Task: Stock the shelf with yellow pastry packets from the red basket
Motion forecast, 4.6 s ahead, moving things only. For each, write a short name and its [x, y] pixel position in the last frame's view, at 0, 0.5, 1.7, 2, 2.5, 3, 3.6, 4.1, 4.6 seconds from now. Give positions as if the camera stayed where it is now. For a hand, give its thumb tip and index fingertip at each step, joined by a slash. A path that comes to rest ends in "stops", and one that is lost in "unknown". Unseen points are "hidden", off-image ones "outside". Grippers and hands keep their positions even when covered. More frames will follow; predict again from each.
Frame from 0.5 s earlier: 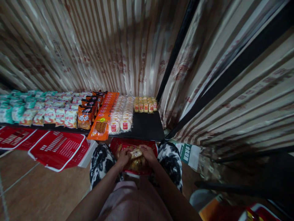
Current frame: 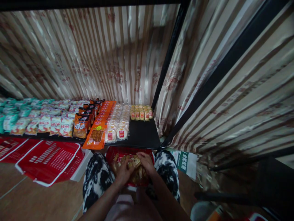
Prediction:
yellow pastry packet: [134, 163] [136, 161] [133, 157] [133, 157] [133, 154] [137, 147] [141, 139] [145, 132] [150, 127]
left hand: [133, 166]/[133, 162] [135, 166]/[134, 160] [133, 159]/[130, 157] [131, 158]/[128, 153] [132, 152]/[131, 148] [135, 146]/[134, 144] [140, 139]/[140, 135] [145, 132]/[144, 128] [147, 128]/[147, 123]
right hand: [137, 154]/[136, 155] [137, 150]/[136, 156] [138, 150]/[136, 156] [139, 151]/[138, 157] [141, 155]/[138, 156] [139, 153]/[140, 147] [143, 145]/[143, 138] [147, 138]/[147, 132] [151, 130]/[152, 127]

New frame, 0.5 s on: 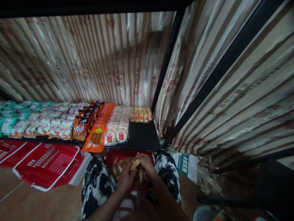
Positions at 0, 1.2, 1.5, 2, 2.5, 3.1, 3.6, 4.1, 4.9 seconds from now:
yellow pastry packet: [135, 164] [132, 160] [133, 160] [133, 156] [136, 150] [140, 142] [144, 135] [148, 130] [152, 124]
left hand: [134, 169]/[134, 163] [132, 162]/[130, 160] [130, 161]/[127, 156] [132, 155]/[130, 150] [135, 149]/[133, 146] [139, 141]/[139, 137] [144, 134]/[144, 130] [147, 130]/[146, 125] [150, 126]/[151, 123]
right hand: [137, 152]/[135, 158] [137, 152]/[136, 158] [139, 153]/[137, 160] [141, 158]/[138, 158] [139, 155]/[139, 150] [143, 147]/[143, 140] [146, 140]/[147, 134] [150, 132]/[152, 128] unknown

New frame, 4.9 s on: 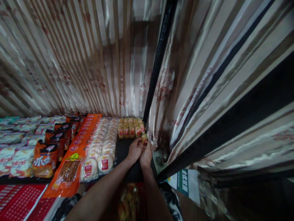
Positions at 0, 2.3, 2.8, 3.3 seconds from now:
yellow pastry packet: [144, 139] [143, 130] stops

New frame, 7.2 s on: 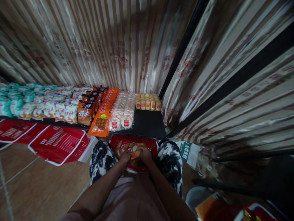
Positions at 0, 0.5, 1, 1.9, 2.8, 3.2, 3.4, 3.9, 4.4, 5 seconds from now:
yellow pastry packet: [135, 154] [137, 152] [138, 146] [140, 136] [142, 128] [143, 126] [143, 126] [142, 120] [141, 115] [140, 110]
left hand: [131, 156]/[132, 152] [134, 157]/[135, 152] [134, 153]/[136, 148] [138, 141]/[138, 138] [139, 133]/[140, 130] [140, 131]/[141, 127] [141, 130]/[141, 126] [141, 123]/[140, 121] [141, 117]/[143, 116] [142, 112]/[143, 111]
right hand: [142, 151]/[137, 150] [141, 143]/[138, 142] [144, 139]/[141, 137] [141, 137]/[141, 134] [144, 130]/[144, 125] [145, 128]/[144, 125] [145, 127]/[145, 123] [144, 123]/[144, 119] [143, 118]/[143, 115] [142, 113]/[142, 111]

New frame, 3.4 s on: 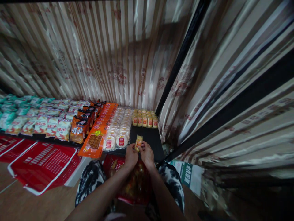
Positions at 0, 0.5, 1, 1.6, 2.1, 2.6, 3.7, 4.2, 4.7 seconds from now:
yellow pastry packet: [139, 144] [138, 137] [138, 132] [137, 126] [136, 124] stops
left hand: [136, 150]/[137, 146] [136, 143]/[136, 139] [137, 135]/[139, 134] [137, 130]/[139, 129] [140, 128]/[143, 124] [139, 128]/[141, 123] [140, 128]/[142, 123] [142, 131]/[144, 127] [140, 142]/[143, 140]
right hand: [141, 147]/[140, 142] [140, 142]/[140, 138] [139, 136]/[139, 133] [138, 131]/[138, 128] [138, 129]/[138, 125] [138, 129]/[137, 125] [138, 131]/[136, 126] [139, 133]/[137, 127] [137, 144]/[135, 138]

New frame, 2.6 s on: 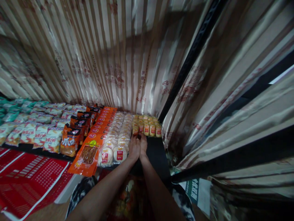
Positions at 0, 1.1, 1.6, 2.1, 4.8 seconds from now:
left hand: [139, 140]/[142, 134] [141, 141]/[143, 134] [143, 144]/[145, 138] [141, 158]/[144, 154] unknown
right hand: [139, 139]/[138, 134] [138, 141]/[136, 134] [139, 144]/[137, 137] [138, 158]/[135, 150] unknown

